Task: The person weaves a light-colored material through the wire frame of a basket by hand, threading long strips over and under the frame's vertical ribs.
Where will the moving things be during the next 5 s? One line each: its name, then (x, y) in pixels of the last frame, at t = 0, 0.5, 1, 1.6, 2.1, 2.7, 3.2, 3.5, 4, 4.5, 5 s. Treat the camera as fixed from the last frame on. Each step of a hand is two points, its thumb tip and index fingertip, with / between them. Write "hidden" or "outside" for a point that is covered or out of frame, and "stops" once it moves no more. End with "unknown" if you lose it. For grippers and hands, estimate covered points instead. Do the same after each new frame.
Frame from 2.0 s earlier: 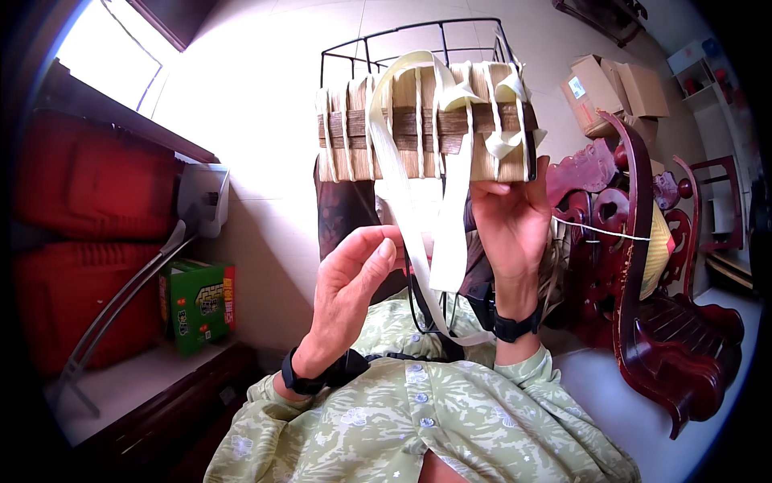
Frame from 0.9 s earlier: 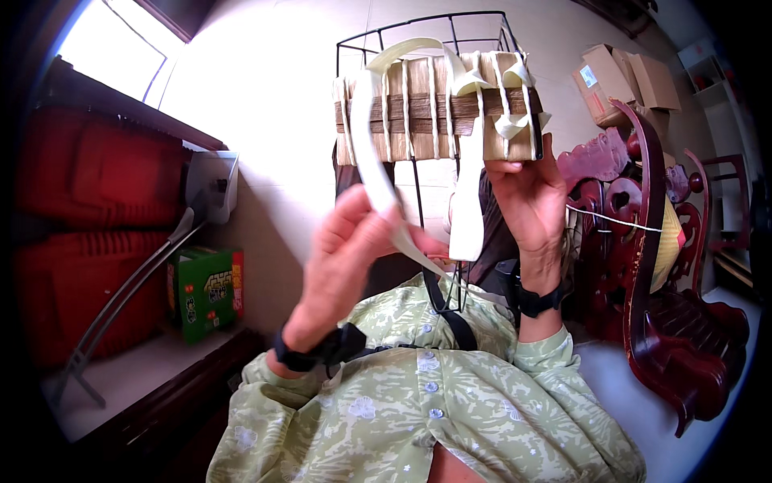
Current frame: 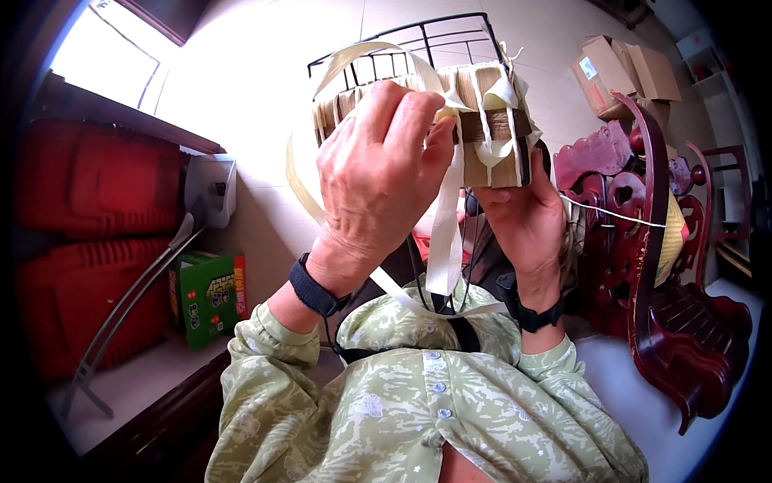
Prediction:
wire basket with woven sides: (434, 103) (431, 99) (424, 104) (457, 121) (425, 131) (471, 148) (476, 152) (476, 149) (486, 154) (484, 144) (442, 146)
long cream weaving strip: (299, 181) (438, 228) (444, 232) (439, 241) (446, 239) (465, 258) (470, 251) (471, 252) (469, 250) (446, 259) (402, 282)
left hand: (440, 124)/(434, 109) (439, 126)/(442, 116) (431, 143)/(465, 119) (436, 102)/(451, 93) (454, 85)/(459, 74) (461, 160)/(483, 153) (470, 158)/(495, 157) (479, 165)/(494, 160) (473, 158)/(478, 151) (454, 159)/(443, 143) (355, 144)/(346, 143)
right hand: (544, 154)/(516, 128) (536, 159)/(504, 133) (534, 158)/(505, 133) (537, 159)/(505, 134) (533, 157)/(505, 136) (486, 208)/(509, 206) (495, 207)/(503, 206) (494, 211)/(502, 211) (515, 221)/(523, 211) (531, 205)/(500, 218) (472, 205)/(464, 214)

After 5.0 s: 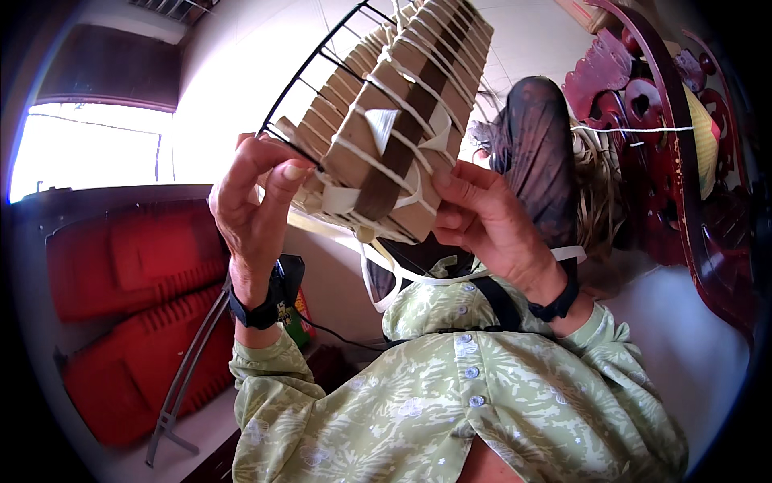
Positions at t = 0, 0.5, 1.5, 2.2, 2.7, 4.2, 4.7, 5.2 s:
wire basket with woven sides: (386, 127) (313, 174) (351, 129) (355, 120) (350, 119) (356, 112) (352, 115) (400, 116)
long cream weaving strip: (392, 272) (338, 325) (348, 275) (354, 271) (347, 276) (363, 275) (361, 277) (397, 286)
left hand: (301, 161)/(297, 162) (217, 237)/(240, 214) (281, 151)/(303, 178) (288, 139)/(311, 162) (279, 142)/(312, 157) (287, 137)/(316, 159) (289, 140)/(317, 160) (326, 129)/(359, 172)
right hand: (445, 172)/(442, 184) (343, 261)/(346, 261) (425, 135)/(400, 119) (406, 121)/(433, 109) (421, 110)/(441, 125) (423, 122)/(425, 97) (415, 126)/(412, 96) (497, 118)/(504, 134)

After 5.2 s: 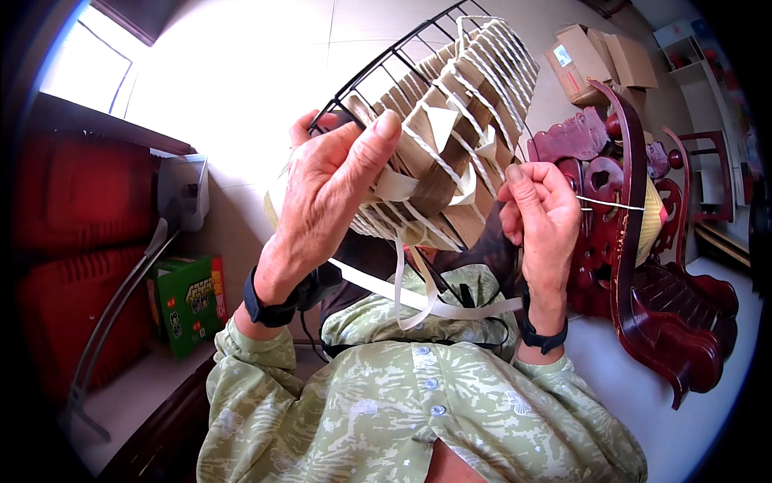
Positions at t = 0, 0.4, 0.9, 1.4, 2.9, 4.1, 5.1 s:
wire basket with woven sides: (440, 133) (434, 152) (447, 174) (445, 184) (453, 204) (486, 196) (486, 196)
long cream weaving strip: (404, 296) (427, 299) (482, 285) (485, 277) (491, 284) (487, 287) (482, 291)
left hand: (392, 119)/(378, 171) (421, 157)/(409, 152) (479, 125)/(476, 111) (472, 143)/(474, 127) (489, 192)/(479, 181) (460, 208)/(465, 201) (452, 214)/(457, 206)
right hand: (513, 165)/(510, 179) (519, 161)/(523, 179) (568, 189)/(558, 193) (501, 221)/(513, 217) (503, 219)/(502, 214) (504, 247)/(509, 250) (513, 256)/(516, 249)

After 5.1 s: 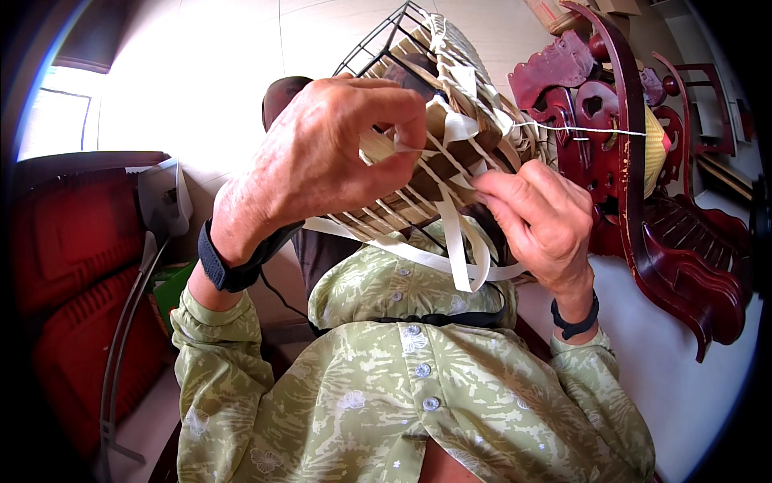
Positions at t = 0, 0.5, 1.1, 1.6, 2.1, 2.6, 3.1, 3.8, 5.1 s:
wire basket with woven sides: (440, 127) (436, 131) (434, 137) (432, 145) (418, 160) (411, 160) (407, 158) (427, 145) (436, 154)
left hand: (399, 157)/(402, 145) (396, 166)/(400, 151) (398, 161)/(400, 146) (421, 166)/(412, 147) (409, 132)/(409, 119) (413, 134)/(410, 126) (426, 144)/(425, 130) (412, 173)/(404, 159) (418, 163)/(418, 149)
right hand: (493, 196)/(492, 187) (480, 207)/(482, 201) (475, 207)/(479, 197) (487, 204)/(500, 203) (492, 192)/(506, 202) (465, 173)/(461, 161) (463, 172)/(456, 167) (467, 203)/(484, 196) (481, 191)/(497, 180)

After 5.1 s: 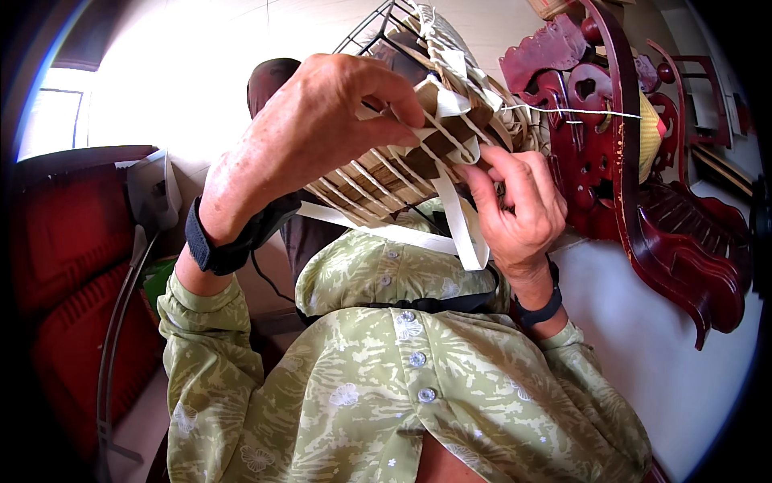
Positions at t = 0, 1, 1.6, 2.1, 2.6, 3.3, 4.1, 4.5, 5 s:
wire basket with woven sides: (422, 127) (392, 96) (387, 92) (381, 91) (390, 94) (393, 97) (403, 85) (394, 95) (393, 106)
long cream weaving strip: (461, 223) (463, 168) (466, 159) (470, 159) (442, 163) (433, 175) (320, 179) (338, 176) (269, 149)
left hand: (403, 136)/(402, 121) (385, 53)/(374, 45) (370, 57)/(371, 56) (374, 59)/(372, 58) (371, 61)/(359, 72) (368, 74)/(360, 81) (324, 198)/(314, 165) (323, 193)/(311, 163) (247, 165)/(243, 154)
right hand: (470, 166)/(487, 154) (438, 202)/(482, 171) (506, 188)/(511, 193) (503, 186)/(520, 193) (464, 168)/(478, 172) (446, 169)/(460, 173) (406, 214)/(407, 177) (416, 191)/(409, 161) (451, 168)/(437, 145)

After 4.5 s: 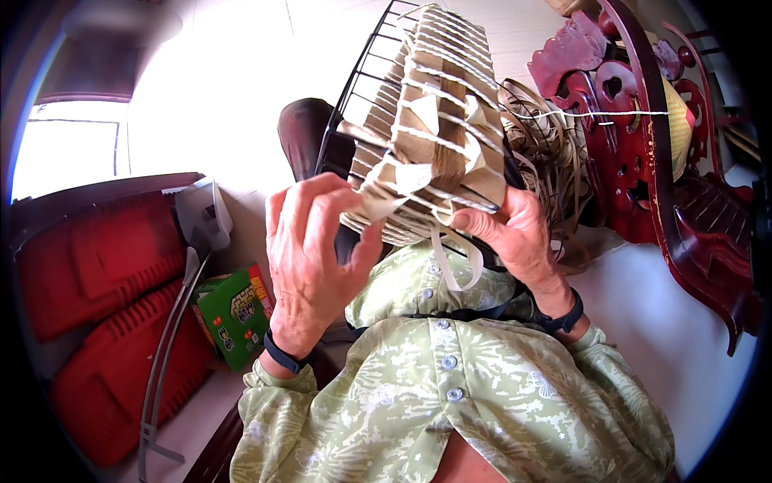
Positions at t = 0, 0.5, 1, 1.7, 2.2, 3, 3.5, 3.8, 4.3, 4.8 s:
wire basket with woven sides: (425, 130) (425, 139) (428, 142) (425, 150) (441, 140) (440, 140) (440, 141) (443, 142) (435, 141) (432, 143)
long cream weaving strip: (380, 209) (317, 186) (286, 245) (373, 180) (408, 254) (417, 179) (419, 178) (500, 170) (433, 198) (530, 179)
left hand: (369, 223)/(355, 201) (298, 201)/(293, 192) (168, 313)/(169, 303) (397, 129)/(392, 132) (446, 118)/(442, 122) (452, 117)/(444, 130) (453, 115)/(444, 119) (449, 115)/(443, 126) (445, 121)/(434, 136) (435, 123)/(428, 134)
right hand: (451, 219)/(444, 190) (482, 195)/(469, 172) (495, 175)/(476, 155) (493, 186)/(472, 157) (534, 164)/(547, 141) (485, 175)/(504, 169) (499, 170)/(509, 168) (508, 188)/(521, 173) (498, 188)/(520, 183) (582, 211)/(590, 212)

